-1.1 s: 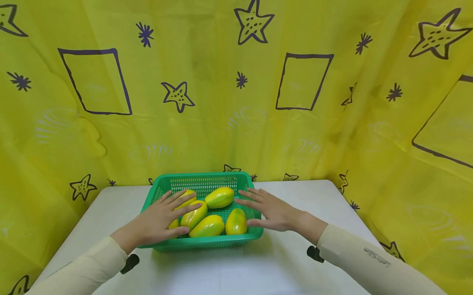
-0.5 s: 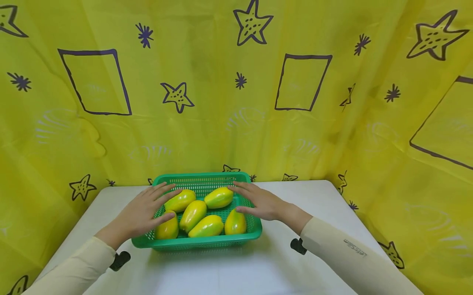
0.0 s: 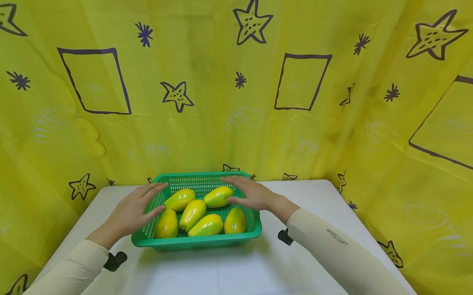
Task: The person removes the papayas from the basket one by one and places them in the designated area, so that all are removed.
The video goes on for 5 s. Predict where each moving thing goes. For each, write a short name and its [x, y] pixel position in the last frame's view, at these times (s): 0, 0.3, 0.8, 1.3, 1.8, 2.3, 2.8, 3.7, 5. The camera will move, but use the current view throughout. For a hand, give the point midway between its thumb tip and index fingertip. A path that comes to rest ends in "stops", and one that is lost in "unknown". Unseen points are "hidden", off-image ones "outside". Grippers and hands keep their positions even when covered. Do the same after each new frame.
left hand: [168, 197] [160, 195] [153, 196] [150, 201] [149, 203] stops
right hand: [227, 190] [228, 186] [228, 184] [226, 183] [226, 184] [222, 185] [220, 188] [218, 192] [219, 198]

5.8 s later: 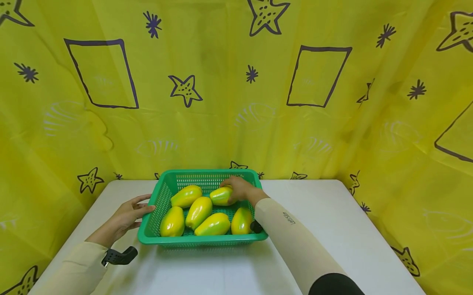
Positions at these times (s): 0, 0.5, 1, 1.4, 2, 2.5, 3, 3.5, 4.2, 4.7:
yellow-green papaya: [223, 196] [223, 196] [224, 196] [224, 195] [224, 195] [227, 195] [230, 194] [234, 190] [240, 185] [245, 180]
right hand: [227, 195] [227, 196] [228, 196] [228, 194] [228, 194] [231, 195] [234, 193] [238, 189] [244, 183] [250, 177]

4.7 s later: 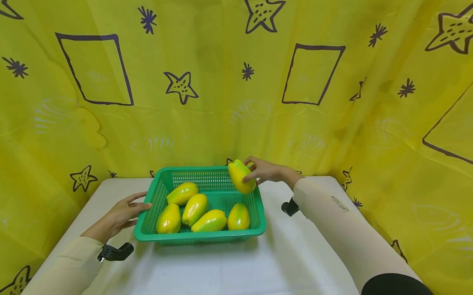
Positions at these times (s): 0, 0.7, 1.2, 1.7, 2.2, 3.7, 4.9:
yellow-green papaya: [242, 177] [253, 173] [261, 171] [266, 175] [270, 179] [272, 191] [272, 192]
right hand: [246, 174] [258, 169] [266, 168] [272, 172] [276, 176] [276, 188] [276, 188]

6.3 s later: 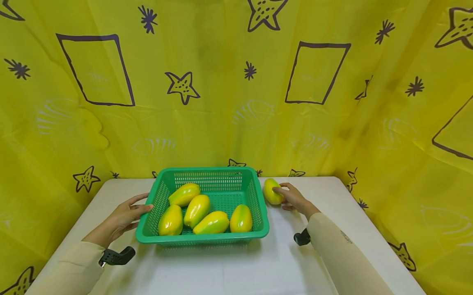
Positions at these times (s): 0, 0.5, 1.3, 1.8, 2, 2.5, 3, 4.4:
right hand: [280, 187] [281, 188] [288, 185] [285, 174] [278, 172] [255, 180] [232, 193] [210, 223]

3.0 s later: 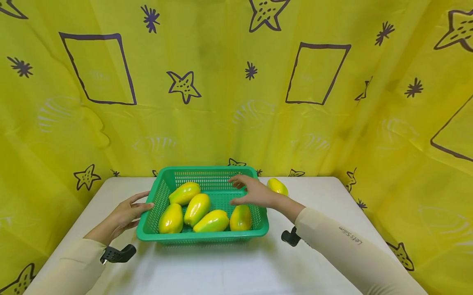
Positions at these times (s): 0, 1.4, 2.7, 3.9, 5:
right hand: [232, 192] [210, 222] [210, 226] [213, 221] [218, 212]

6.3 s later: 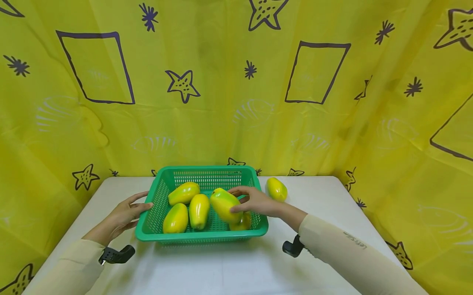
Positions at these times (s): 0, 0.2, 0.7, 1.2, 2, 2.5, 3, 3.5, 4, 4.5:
yellow-green papaya: [226, 206] [230, 202] [243, 196] [260, 186] [285, 176] [298, 174] [302, 177] [302, 182] [301, 186] [300, 189]
right hand: [231, 202] [235, 199] [248, 192] [265, 183] [291, 172] [303, 171] [307, 173] [308, 177] [307, 181] [306, 184]

